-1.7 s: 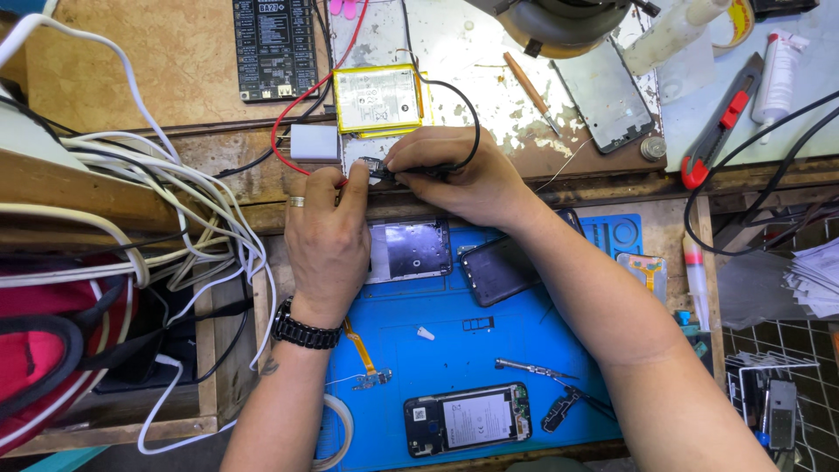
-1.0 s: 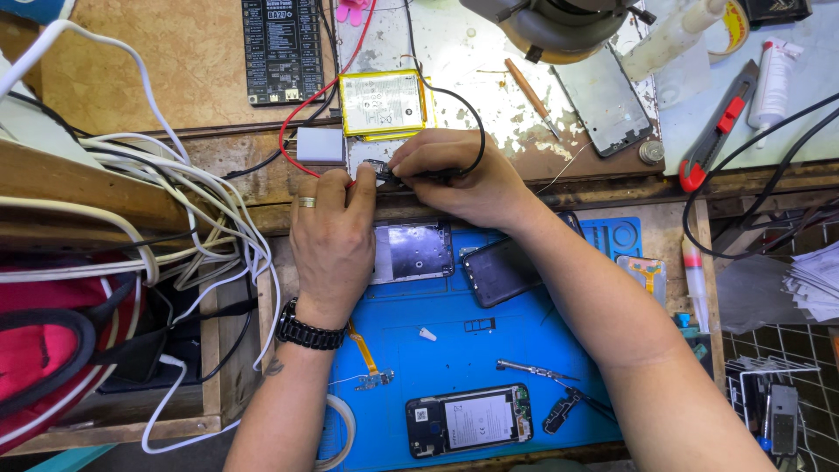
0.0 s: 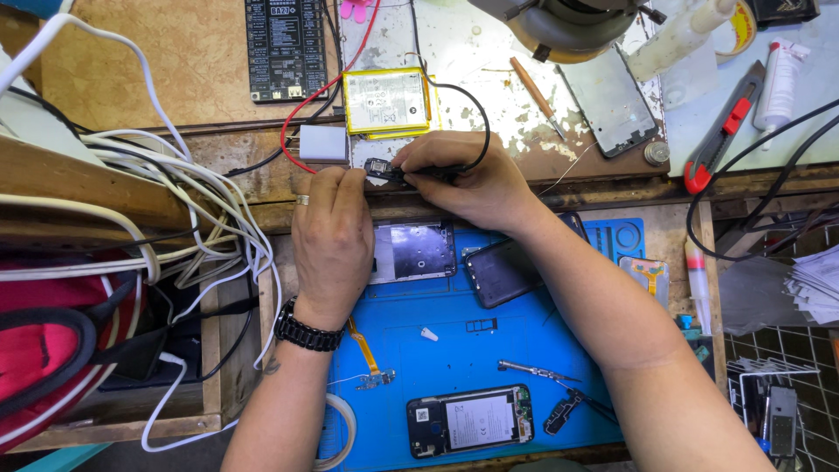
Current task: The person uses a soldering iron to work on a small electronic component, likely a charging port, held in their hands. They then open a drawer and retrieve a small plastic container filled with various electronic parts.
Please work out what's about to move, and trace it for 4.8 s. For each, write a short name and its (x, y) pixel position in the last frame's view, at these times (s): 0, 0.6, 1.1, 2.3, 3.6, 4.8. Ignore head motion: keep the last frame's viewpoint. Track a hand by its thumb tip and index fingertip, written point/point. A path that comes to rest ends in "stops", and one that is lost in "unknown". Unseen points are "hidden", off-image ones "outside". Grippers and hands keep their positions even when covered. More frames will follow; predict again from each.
small black phone speaker module: (388, 172) (388, 172) (388, 172) (397, 173) (397, 173) (415, 398)
black test probe with cable: (446, 170) (445, 171) (443, 173) (449, 162) (476, 124) (474, 217)
left hand: (359, 195)/(361, 171) (361, 199)/(362, 169) (363, 199)/(368, 168) (347, 187)/(347, 159) (356, 181)/(335, 150) (415, 379)/(406, 339)
right hand: (412, 182)/(411, 174) (411, 183)/(410, 173) (411, 181)/(410, 173) (427, 165)/(409, 156) (451, 134)/(451, 111) (431, 394)/(418, 377)

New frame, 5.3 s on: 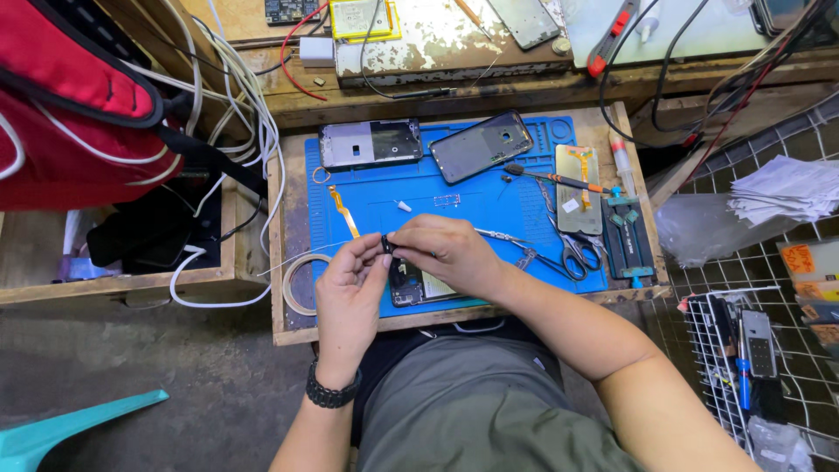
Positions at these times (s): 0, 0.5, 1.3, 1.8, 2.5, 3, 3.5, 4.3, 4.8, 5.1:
small black phone speaker module: (387, 244) (389, 256) (405, 262) (405, 268) (369, 277) (348, 270) (360, 272) (346, 226) (337, 197) (337, 197)
left hand: (386, 259)/(380, 236) (391, 272)/(381, 244) (398, 267)/(390, 240) (401, 273)/(390, 244) (366, 278)/(366, 267) (351, 266)/(344, 255) (366, 280)/(360, 264) (347, 227)/(344, 218) (423, 335)/(405, 299) (422, 328)/(406, 302)
right hand: (399, 257)/(392, 240) (398, 265)/(393, 248) (425, 231)/(416, 236) (429, 237)/(420, 238) (436, 193)/(428, 190) (392, 66)/(389, 60) (401, 58)/(401, 54) (463, 378)/(454, 370) (471, 279)/(473, 256) (460, 261)/(462, 238)

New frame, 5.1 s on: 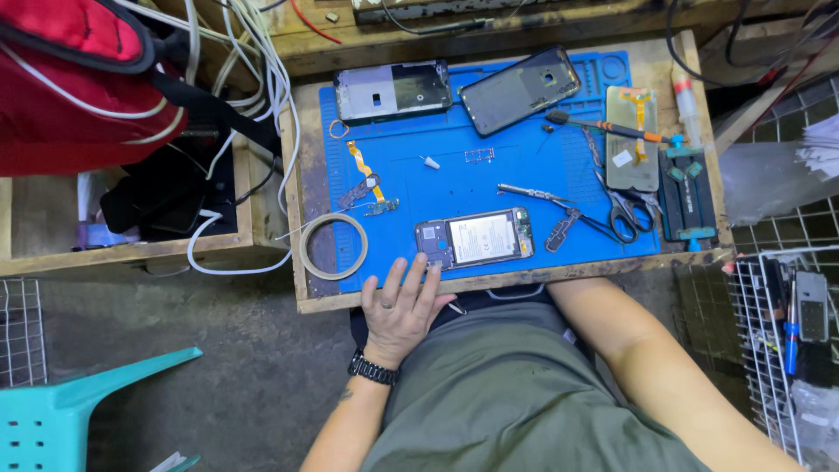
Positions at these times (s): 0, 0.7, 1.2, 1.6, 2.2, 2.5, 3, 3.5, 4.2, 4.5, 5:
wooden pull-out work tray with blue mat: (501, 168) (497, 139) (476, 142) stops
shallow wooden drawer: hidden hidden (495, 263) (519, 287) (509, 282) (511, 285) (515, 287) (507, 281) stops
small clear compartment box: hidden hidden hidden hidden hidden hidden hidden (524, 291) (506, 268) (490, 279) (490, 296)
left hand: (450, 294)/(434, 266) (445, 259)/(424, 227) (444, 284)/(432, 259) (445, 340)/(441, 321) (442, 334)/(439, 310) (427, 337)/(414, 321) (430, 350)/(411, 343) (422, 285)/(398, 272) (417, 281)/(391, 273) (456, 303)/(435, 266) (459, 332)/(456, 293)
right hand: (490, 221)/(492, 196) (478, 194)/(475, 169) (486, 267)/(479, 250) (516, 329)/(509, 312) (443, 267)/(432, 250) (423, 253)/(424, 246) (455, 272)/(458, 241) (454, 210)/(448, 185) (523, 286)/(509, 254) (508, 299)/(489, 266) (514, 332)/(492, 276)

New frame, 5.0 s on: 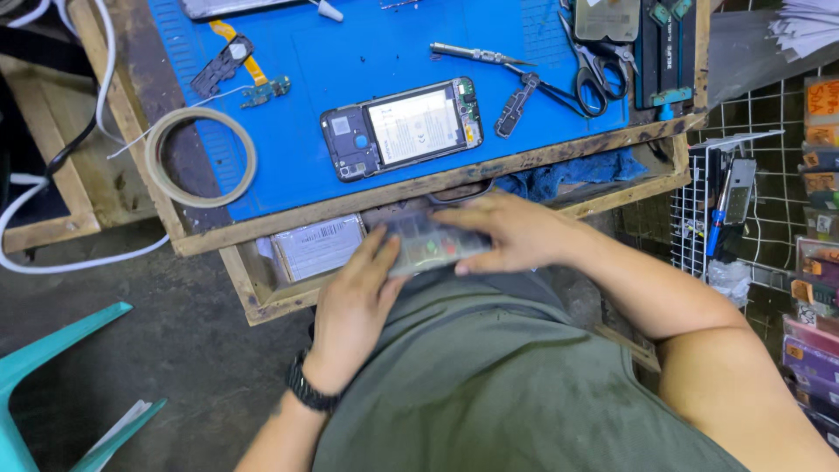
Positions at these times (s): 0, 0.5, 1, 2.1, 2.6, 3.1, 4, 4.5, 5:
small clear compartment box: (435, 243) (407, 266) (408, 264) (409, 261) stops
left hand: (403, 282)/(395, 241) (380, 308)/(369, 274) (376, 302)/(350, 262) (384, 300)/(342, 247) (384, 297)/(346, 246) (385, 299)/(348, 245) (387, 297)/(351, 245) stops
right hand: (464, 274)/(435, 211) (451, 294)/(443, 212) (461, 293)/(463, 205) (448, 282)/(455, 227) (463, 275)/(473, 224) (464, 275)/(461, 226) (463, 272)/(452, 221) (461, 269)/(452, 219) (460, 269)/(462, 214)

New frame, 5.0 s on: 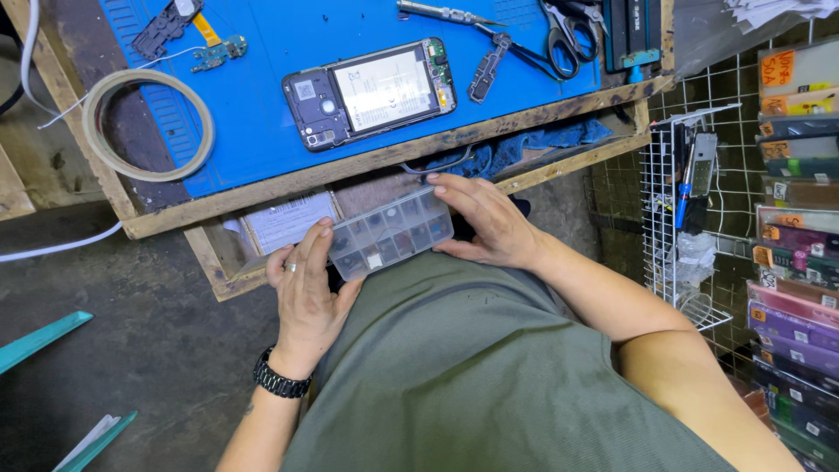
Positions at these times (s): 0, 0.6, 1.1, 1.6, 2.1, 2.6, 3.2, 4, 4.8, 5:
small clear compartment box: (389, 233) (389, 232) (396, 230) (399, 228) (388, 227) (389, 225) (394, 225) (415, 175) (421, 160) (421, 160)
large translucent plastic parts box: hidden hidden hidden hidden hidden hidden hidden hidden (304, 202) (334, 217)
left hand: (362, 275)/(324, 229) (364, 274)/(323, 225) (363, 274)/(321, 223) (362, 273)/(321, 221) (362, 272)/(321, 221) (363, 275)/(318, 218) (363, 271)/(320, 220) (356, 264)/(340, 252) (341, 276)/(330, 254) (325, 285)/(286, 267)
right hand: (439, 247)/(439, 187) (439, 249)/(435, 190) (438, 248)/(442, 175) (439, 246)/(441, 175) (440, 244)/(437, 181) (438, 246)/(440, 175) (441, 247)/(432, 184) (466, 163)/(473, 137) (362, 201)/(330, 170) (403, 231)/(352, 195)

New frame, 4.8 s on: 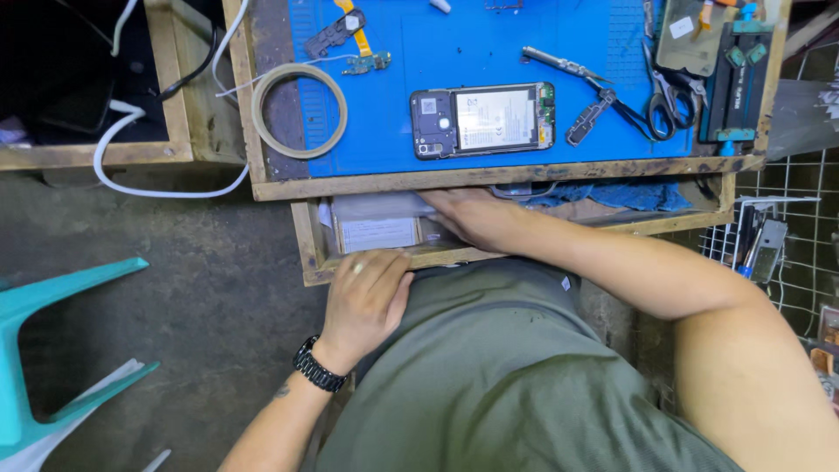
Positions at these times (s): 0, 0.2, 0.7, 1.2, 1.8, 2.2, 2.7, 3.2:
large translucent plastic parts box: (383, 207) (412, 227) (424, 253) (430, 200) stops
left hand: (410, 281)/(405, 259) (393, 286)/(369, 261) (403, 317)/(418, 300) (402, 261)/(411, 246) (411, 266)/(398, 252) (411, 260)/(368, 218) stops
right hand: (435, 218)/(413, 184) (471, 253)/(435, 210) (491, 284)/(462, 281) (484, 231)/(495, 220) (480, 255)/(502, 214) stops

